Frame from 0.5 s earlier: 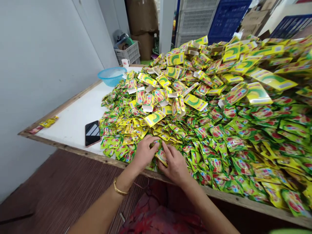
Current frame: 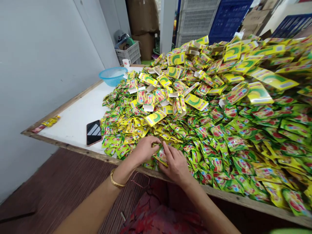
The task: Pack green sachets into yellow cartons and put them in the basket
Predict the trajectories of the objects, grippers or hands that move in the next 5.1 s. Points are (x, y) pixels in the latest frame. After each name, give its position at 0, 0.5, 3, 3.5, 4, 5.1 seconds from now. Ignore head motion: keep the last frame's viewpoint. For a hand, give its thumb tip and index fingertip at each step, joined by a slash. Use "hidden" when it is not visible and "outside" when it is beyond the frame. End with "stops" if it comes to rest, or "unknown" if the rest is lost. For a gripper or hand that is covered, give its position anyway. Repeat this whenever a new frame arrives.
yellow carton: (161, 157) (162, 158) (169, 158) outside hidden hidden
left hand: (157, 146)/(163, 147) (163, 149)/(165, 146) unknown
right hand: (162, 160)/(163, 142) (162, 161)/(164, 142) (165, 163)/(171, 145) outside unknown

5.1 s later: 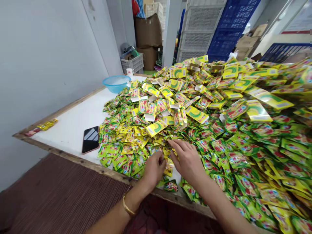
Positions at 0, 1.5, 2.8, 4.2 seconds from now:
yellow carton: (156, 127) (161, 161) (161, 166) (162, 168)
bunch of yellow-green sachets: (167, 164) (146, 156) (154, 154) (159, 158)
left hand: (164, 162)/(163, 164) (144, 152)/(139, 156) (156, 155)/(157, 150) (158, 159)/(166, 157)
right hand: (173, 151)/(168, 141) (159, 169)/(159, 153) (160, 170)/(161, 152) (158, 172)/(164, 152)

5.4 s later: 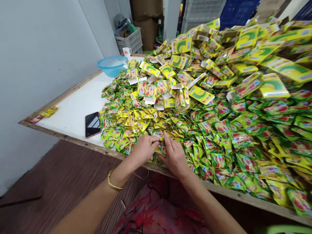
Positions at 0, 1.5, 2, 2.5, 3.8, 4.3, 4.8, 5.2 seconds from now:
yellow carton: (161, 149) (213, 168) hidden hidden hidden hidden hidden hidden
yellow carton: (179, 98) (179, 98) (179, 98) (179, 98) (179, 98) (179, 99) (177, 134) (167, 146)
bunch of yellow-green sachets: hidden hidden hidden hidden (176, 142) (166, 155) (154, 137) (150, 140)
right hand: (158, 151)/(166, 133) (204, 171)/(221, 153) unknown

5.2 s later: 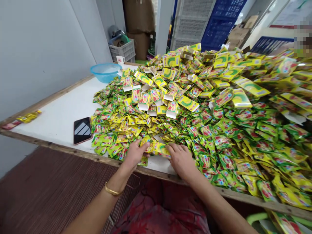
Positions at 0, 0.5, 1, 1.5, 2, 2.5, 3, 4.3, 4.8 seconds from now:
yellow carton: (161, 150) (164, 150) (161, 153) (160, 156) (159, 156) (160, 155) (161, 155) hidden hidden
bunch of yellow-green sachets: (146, 144) (146, 144) (153, 143) (154, 147) hidden hidden hidden hidden hidden
left hand: (152, 142)/(150, 143) (151, 142)/(148, 143) (155, 144)/(156, 142) (156, 145)/(159, 149) (159, 146)/(160, 151) (159, 147)/(163, 146) (160, 146)/(163, 145) (146, 149)/(146, 147) (157, 152)/(158, 151)
right hand: (170, 154)/(167, 147) (161, 155)/(164, 141) (160, 156)/(161, 140) (160, 158)/(161, 141) (159, 159)/(160, 142) (159, 158)/(162, 140) (159, 157)/(163, 140) unknown

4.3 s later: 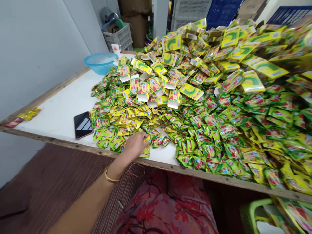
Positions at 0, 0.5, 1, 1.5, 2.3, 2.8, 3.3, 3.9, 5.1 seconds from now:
yellow carton: (174, 98) (174, 98) (174, 99) (179, 100) (165, 145) (164, 145) (164, 146) (165, 147) (162, 146)
bunch of yellow-green sachets: hidden (159, 146) (155, 141) (150, 141) (156, 134) (157, 137) (159, 135) (158, 134) hidden
left hand: (146, 142)/(147, 140) (158, 145)/(159, 143) (157, 146)/(159, 138) (152, 137)/(149, 135) (157, 132)/(156, 123) (158, 136)/(161, 132) (160, 132)/(162, 132) (158, 134)/(160, 130) (160, 139)/(160, 145)

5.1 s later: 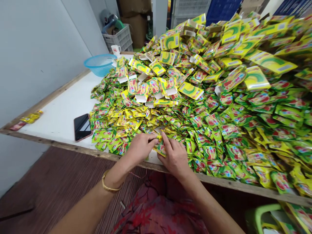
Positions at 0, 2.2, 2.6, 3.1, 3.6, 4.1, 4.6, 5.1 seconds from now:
yellow carton: (166, 103) (166, 103) (166, 103) (164, 103) (167, 151) (158, 145) (157, 148) (159, 148)
bunch of yellow-green sachets: hidden (144, 152) (144, 152) (148, 148) (143, 147) (142, 144) (146, 135) (151, 139)
left hand: (158, 141)/(158, 147) (141, 150)/(149, 148) (138, 151)/(146, 146) (146, 151)/(150, 143) (148, 143)/(144, 144) (145, 140)/(142, 141) (148, 133)/(146, 136) (152, 138)/(151, 139)
right hand: (160, 151)/(163, 132) (242, 186)/(248, 172) (204, 142)/(201, 132) (175, 102)/(171, 101) (173, 134)/(164, 135) (156, 154)/(160, 137) (156, 151)/(158, 136) (157, 150)/(159, 133)

